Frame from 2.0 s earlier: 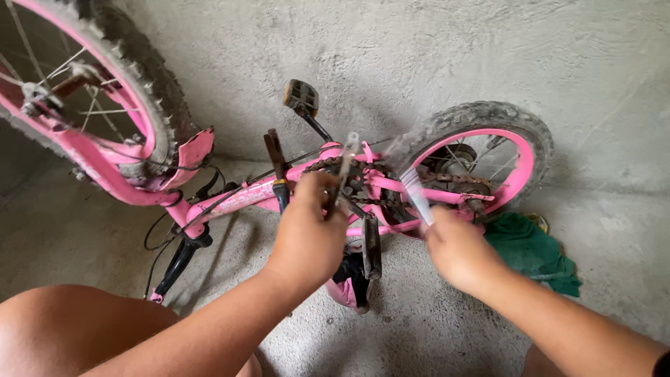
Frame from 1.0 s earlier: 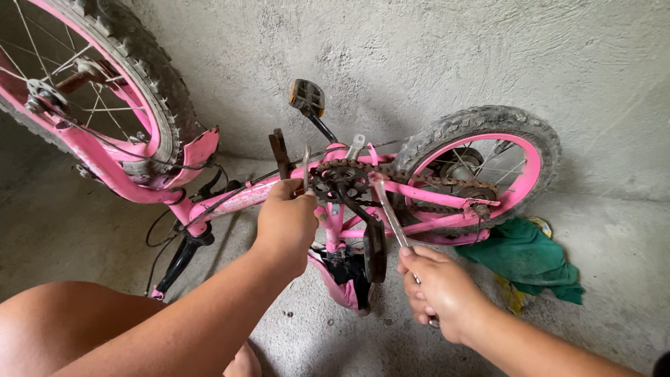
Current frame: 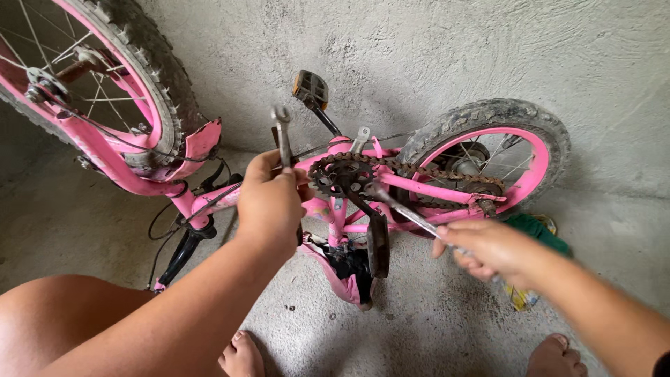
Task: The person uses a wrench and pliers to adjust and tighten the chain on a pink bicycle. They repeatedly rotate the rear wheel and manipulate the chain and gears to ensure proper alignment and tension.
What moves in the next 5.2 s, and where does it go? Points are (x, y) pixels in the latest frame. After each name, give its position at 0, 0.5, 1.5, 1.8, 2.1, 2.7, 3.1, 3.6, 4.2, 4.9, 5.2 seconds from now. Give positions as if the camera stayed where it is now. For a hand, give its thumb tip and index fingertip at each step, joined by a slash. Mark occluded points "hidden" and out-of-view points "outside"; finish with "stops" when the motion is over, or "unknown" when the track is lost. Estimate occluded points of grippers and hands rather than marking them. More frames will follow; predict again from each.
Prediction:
silver open-ended wrench: (285, 155) (286, 169) (307, 203) (309, 206) (309, 203) (309, 199) stops
long rusty offset ring wrench: (427, 225) (387, 178) (390, 146) (387, 183) (393, 201) (399, 209) (396, 180) (396, 191) (397, 177) stops
left hand: (289, 171)/(290, 156) (293, 194)/(292, 176) (313, 214)/(317, 210) (315, 217)/(316, 214) (319, 213)/(317, 214) (320, 207)/(322, 211) (321, 210)/(321, 214) (316, 210)/(318, 209) (315, 207)/(315, 208) stops
right hand: (440, 231)/(440, 257) (399, 199)/(401, 208) (414, 170)/(419, 169) (404, 194)/(412, 195) (412, 212)/(407, 204) (418, 221)/(420, 215) (420, 198)/(430, 200) (418, 194)/(416, 183) (425, 188)/(428, 188) (422, 178)/(425, 184) (421, 178)/(424, 184)

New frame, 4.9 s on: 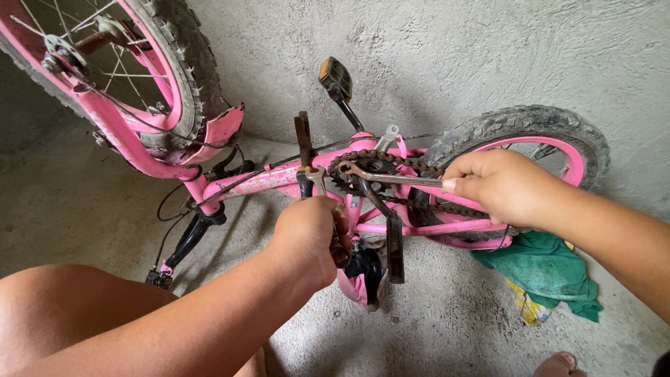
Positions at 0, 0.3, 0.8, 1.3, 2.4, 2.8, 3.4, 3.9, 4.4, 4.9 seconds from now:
silver open-ended wrench: (322, 196) (324, 195) (324, 196) (322, 183) (334, 150) (331, 155) (326, 155) (296, 169) (274, 172) (273, 152)
long rusty offset ring wrench: (414, 181) (415, 182) (417, 183) (429, 191) (505, 164) (535, 160) (314, 171) (290, 185) (272, 181) (264, 160)
left hand: (332, 203)/(337, 209) (332, 202)/(335, 209) (334, 206)/(336, 211) (328, 197)/(327, 185) (333, 171)/(328, 167) (333, 173)/(328, 164) (341, 161)/(349, 184) (306, 178)/(310, 186) (285, 176)/(286, 187) (277, 156)/(276, 164)
right hand: (446, 185)/(447, 192) (445, 185)/(446, 192) (451, 190)/(456, 200) (457, 191)/(463, 207) (506, 189)/(490, 199) (528, 180)/(512, 194) (384, 217)/(383, 214) (374, 254)/(376, 250) (455, 257)/(446, 270) (462, 256)/(448, 270)

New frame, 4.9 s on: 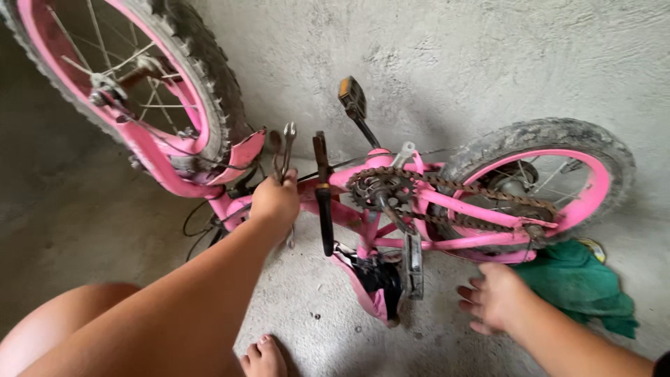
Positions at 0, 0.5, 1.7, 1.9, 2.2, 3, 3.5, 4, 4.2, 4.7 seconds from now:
silver open-ended wrench: (287, 168) (279, 167) (285, 164) (285, 165) (282, 170) (289, 148) (300, 151) (309, 152) (330, 164) (341, 162)
long rusty offset ring wrench: (278, 176) (269, 180) (276, 177) (276, 175) (275, 175) (282, 162) (293, 162) (313, 147) (337, 156) (350, 152)
rusty bicycle chain: (469, 190) (469, 190) (468, 191) (467, 193) (458, 194) (413, 160) (427, 162) (404, 154) (403, 152) (412, 152)
left hand: (291, 171)/(290, 179) (286, 174)/(289, 186) (294, 173)/(294, 180) (290, 175)/(291, 184) (290, 174)/(291, 184) (297, 158)/(296, 147) (305, 159)/(302, 150) (326, 149)/(328, 159) (347, 161)/(348, 171) (358, 159)/(358, 166)
right hand: (480, 266)/(466, 281) (448, 258)/(432, 276) (370, 241)/(357, 251) (374, 250)/(355, 267) (414, 243)/(397, 260) (427, 166)/(422, 160) (442, 173)/(439, 168) (417, 157)/(416, 157) (419, 155)/(417, 152) (420, 155)/(422, 148)

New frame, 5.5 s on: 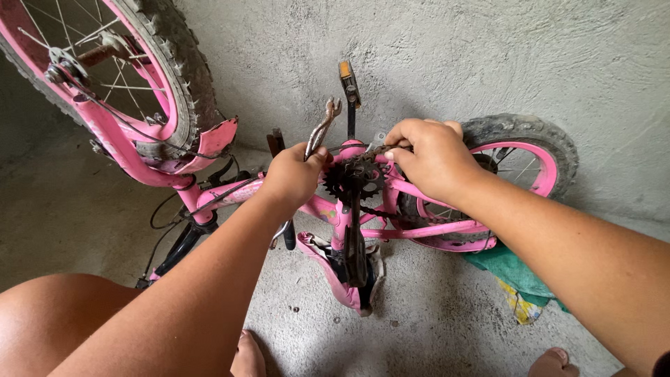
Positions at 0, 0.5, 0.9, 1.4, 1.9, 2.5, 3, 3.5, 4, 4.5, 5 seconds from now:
silver open-ended wrench: (310, 155) (310, 154) (312, 157) (309, 149) (309, 151) (319, 138) (354, 190) (368, 217) (363, 209) stops
long rusty offset ring wrench: (316, 147) (317, 144) (319, 148) (317, 140) (316, 143) (329, 129) (364, 186) (378, 211) (372, 204) stops
rusty bicycle chain: (383, 150) (375, 156) (377, 153) (378, 150) (397, 165) (440, 192) (434, 184) (437, 189) (442, 173) (438, 179) (437, 184)
left hand: (325, 150)/(326, 161) (323, 153)/(322, 162) (326, 153)/(327, 166) (327, 142)/(333, 157) (326, 146)/(326, 163) (340, 132)/(344, 147) (372, 192)/(371, 209) (387, 219)/(387, 235) (383, 208)/(379, 225) (380, 209)/(379, 225) (380, 212)/(370, 236)
right hand: (389, 156)/(390, 143) (382, 164)/(386, 153) (386, 155)/(393, 147) (385, 151)/(391, 143) (398, 174)/(397, 156) (495, 201)/(491, 190) (499, 204)/(498, 195) (484, 196)/(482, 183) (500, 185)/(498, 175) (497, 195)/(495, 182) (506, 202)/(500, 191)

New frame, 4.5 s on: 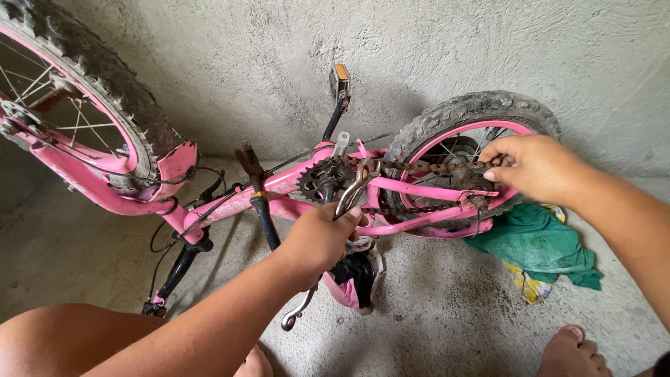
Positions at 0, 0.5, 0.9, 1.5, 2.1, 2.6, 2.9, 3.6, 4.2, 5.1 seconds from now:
silver open-ended wrench: (339, 213) (340, 214) (337, 216) (338, 216) (340, 218) (342, 214) (344, 214) (343, 217) (350, 216) (277, 188)
long rusty offset ring wrench: (348, 207) (349, 209) (345, 210) (346, 210) (349, 212) (350, 208) (353, 208) (352, 211) (357, 213) (282, 178)
rusty bicycle chain: (429, 168) (431, 172) (427, 171) (428, 171) (429, 177) (431, 181) (436, 186) (433, 194) (408, 194) (339, 164)
left hand: (358, 211)/(362, 226) (358, 214)/(352, 239) (354, 215)/(356, 234) (353, 216)/(357, 234) (357, 217)/(356, 237) (359, 212)/(360, 229) (360, 214)/(360, 229) (361, 219)/(355, 237) (367, 216)/(359, 228) (296, 186)/(299, 185)
right hand: (488, 178)/(485, 164) (501, 183)/(493, 172) (496, 186)/(489, 172) (500, 192)/(497, 181) (504, 197)/(499, 181) (504, 194)/(505, 184) (506, 208)/(504, 198) (501, 203)/(502, 196) (430, 201)/(427, 184) (362, 163)/(366, 155)

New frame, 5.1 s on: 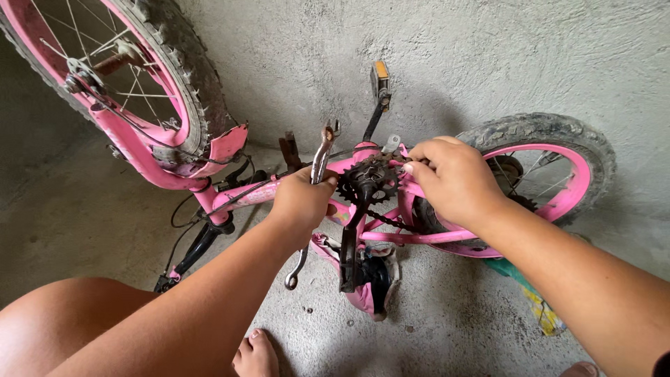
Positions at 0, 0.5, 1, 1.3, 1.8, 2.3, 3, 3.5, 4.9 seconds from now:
silver open-ended wrench: (315, 180) (328, 170) (317, 170) (300, 162) (327, 176) (370, 182) (388, 215) (392, 194) (384, 196)
long rusty offset ring wrench: (321, 171) (335, 162) (323, 161) (307, 155) (330, 169) (377, 239) (469, 230) (467, 219) (469, 201)
rusty bicycle chain: (401, 163) (400, 150) (398, 155) (407, 154) (408, 169) (474, 200) stops
left hand: (335, 180)/(337, 180) (349, 169)/(353, 165) (336, 171)/(339, 168) (322, 162)/(326, 158) (340, 166)/(346, 178) (372, 192)/(382, 201) (400, 229)/(393, 240) (395, 203)/(388, 195) (383, 208)/(380, 206)
right hand: (409, 167)/(412, 160) (416, 156)/(418, 149) (405, 163)/(407, 156) (415, 159)/(414, 149) (406, 180)/(406, 164) (384, 266)/(377, 276) (459, 263)/(456, 270) (457, 250)/(451, 238) (458, 226)/(454, 237)

